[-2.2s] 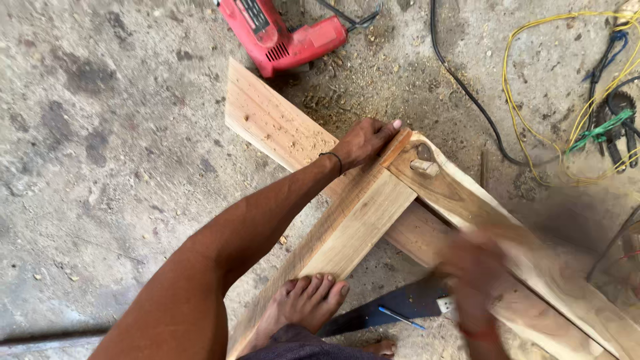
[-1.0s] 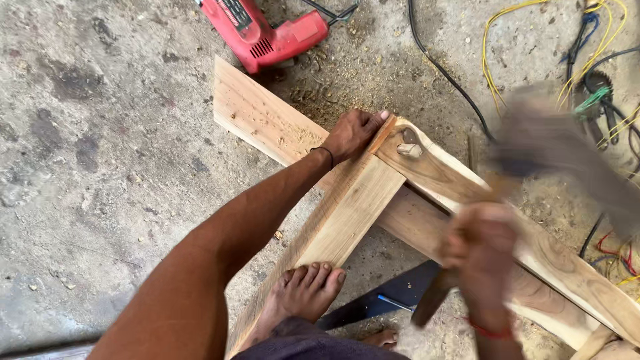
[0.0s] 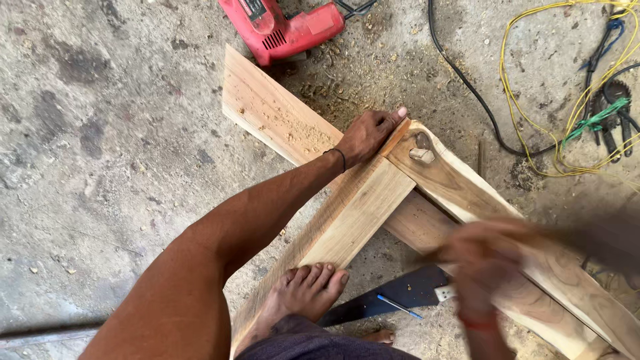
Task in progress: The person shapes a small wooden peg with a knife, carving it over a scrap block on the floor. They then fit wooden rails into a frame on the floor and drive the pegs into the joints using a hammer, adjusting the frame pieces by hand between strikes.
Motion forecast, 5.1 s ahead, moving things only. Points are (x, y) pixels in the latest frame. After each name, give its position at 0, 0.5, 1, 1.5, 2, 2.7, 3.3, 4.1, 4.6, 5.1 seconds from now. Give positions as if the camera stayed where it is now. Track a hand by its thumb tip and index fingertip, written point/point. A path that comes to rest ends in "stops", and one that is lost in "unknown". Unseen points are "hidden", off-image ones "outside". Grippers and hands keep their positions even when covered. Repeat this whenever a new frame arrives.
adze-style hammer with wooden handle: (540, 242) (544, 211) (436, 194) (436, 197) (580, 244) (574, 226) (449, 200) (436, 199) (468, 264) (483, 312)
left hand: (402, 111)/(386, 137) (403, 112)/(381, 141) (403, 112)/(388, 136) (396, 94)/(395, 127) (402, 100)/(398, 125) (402, 108)/(393, 132) (404, 112)/(390, 128) (403, 109)/(391, 127) (391, 111)/(378, 130) (380, 136)/(365, 112)
right hand: (468, 215)/(447, 230) (519, 228)/(487, 244) (433, 221)/(423, 241) (434, 208)/(432, 223) (512, 206)/(491, 242) (571, 232)/(516, 249) (447, 225)/(430, 246) (427, 215)/(417, 244) (471, 285)/(443, 309) (486, 332)/(476, 358)

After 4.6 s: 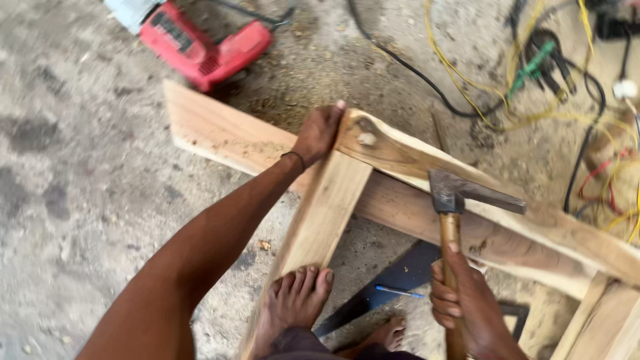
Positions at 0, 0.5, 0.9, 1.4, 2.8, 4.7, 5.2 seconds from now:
adze-style hammer with wooden handle: (449, 228) (478, 272) (503, 356) outside outside outside outside
left hand: (342, 103)/(338, 125) (334, 128)/(317, 110) (323, 126)/(312, 124) (371, 253)/(362, 253) (570, 347)/(569, 338) (503, 170)/(497, 151) (436, 149)/(429, 142)
right hand: (455, 247)/(437, 278) (485, 290)/(482, 318) outside outside outside outside unknown

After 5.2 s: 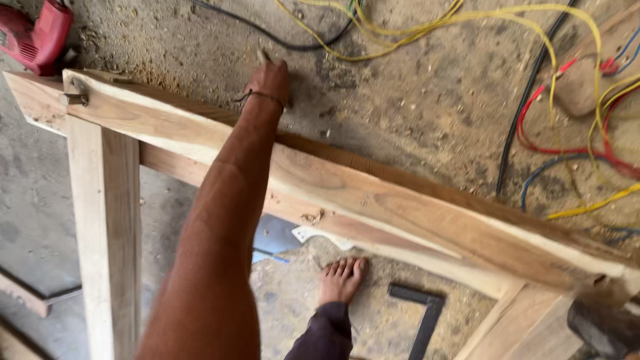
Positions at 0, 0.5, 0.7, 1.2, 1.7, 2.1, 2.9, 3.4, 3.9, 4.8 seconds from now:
adze-style hammer with wooden handle: outside outside (639, 357) outside outside outside outside outside outside outside
carved wooden peg: (266, 60) (366, 36) (424, 87) (636, 273) outside outside hidden hidden outside (639, 259)
left hand: (283, 75)/(282, 68) (353, 30)/(346, 36) (484, 67)/(479, 78) (596, 237)/(591, 224) (598, 266)/(606, 249) (592, 263)/(600, 248) (605, 271)/(614, 249) (596, 261)/(601, 247) (600, 253)/(596, 239) (599, 233)/(606, 218)

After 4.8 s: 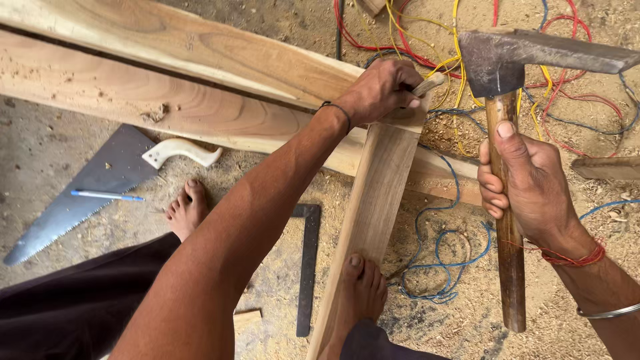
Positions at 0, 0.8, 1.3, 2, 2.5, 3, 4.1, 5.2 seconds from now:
adze-style hammer with wooden handle: (502, 120) (558, 164) (532, 98) (499, 114) (476, 115) (573, 188) (586, 143) (382, 242)
carved wooden peg: (427, 86) (416, 93) stops
left hand: (415, 106)/(415, 92) (371, 68)/(348, 86) (377, 62)/(354, 83) (381, 56)/(357, 80) (377, 56)/(358, 74) (375, 59)/(354, 80) (368, 65)/(349, 83) (358, 75)/(337, 94)
right hand: (508, 129)/(484, 163) (582, 106)/(536, 139) (521, 118)/(502, 145) (506, 137)/(491, 167) (476, 127)/(477, 162) (625, 94)/(569, 130) (556, 130)/(573, 158) (387, 251)/(378, 266)

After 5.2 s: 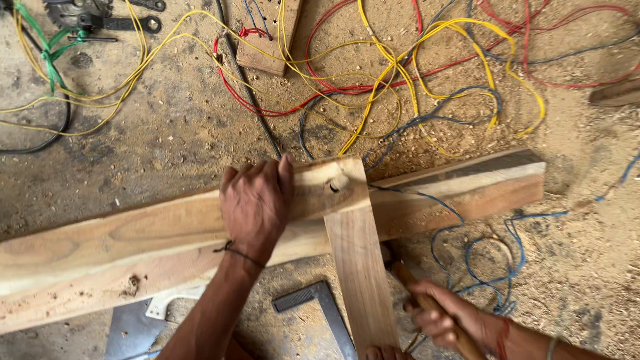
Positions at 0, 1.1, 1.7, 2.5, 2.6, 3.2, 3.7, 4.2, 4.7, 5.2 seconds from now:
adze-style hammer with wooden handle: (408, 278) (406, 275) (414, 281) (416, 293) (424, 302) (453, 183) (555, 246) (390, 220) (395, 193) (438, 285)
left hand: (287, 157)/(279, 182) (318, 164)/(312, 181) (344, 162)/(332, 182) (351, 127)/(319, 136) (328, 123)/(304, 139) (288, 138)/(281, 148) (288, 139)/(282, 151) (288, 141)/(282, 152) (288, 143)/(283, 151) (285, 147)/(281, 159)
right hand: (417, 285)/(415, 307) (396, 283)/(392, 307) (390, 282)/(387, 300) (424, 276)/(426, 306) (440, 281)/(437, 311) (460, 142)/(456, 160) (565, 108)/(533, 142) (436, 162)/(450, 181) (425, 151)/(444, 168) (452, 267)/(475, 271)

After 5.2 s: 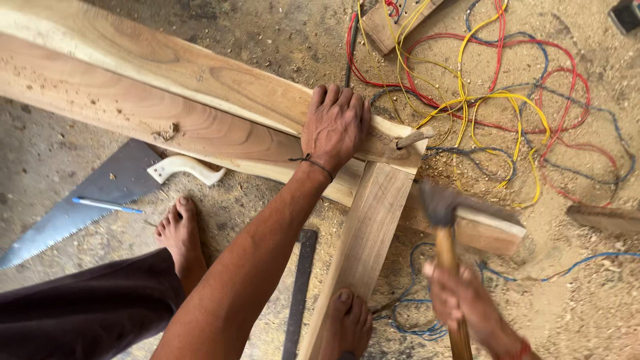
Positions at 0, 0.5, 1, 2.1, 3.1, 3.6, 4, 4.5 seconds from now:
adze-style hammer with wooden handle: (446, 250) (413, 275) (412, 282) (421, 293) stops
left hand: (369, 101)/(355, 110) (364, 103)/(352, 111) (368, 103)/(355, 109) (366, 107)/(374, 99) (396, 212)/(368, 184) (390, 219)/(362, 191) (385, 222)/(357, 194) (380, 222)/(352, 194)
right hand: (429, 269)/(444, 281) (412, 272)/(409, 284) (402, 260)/(398, 275) (423, 246)/(420, 244) (424, 117)/(400, 115) (412, 121)/(392, 125) (409, 123)/(392, 131) (471, 128)/(438, 128)

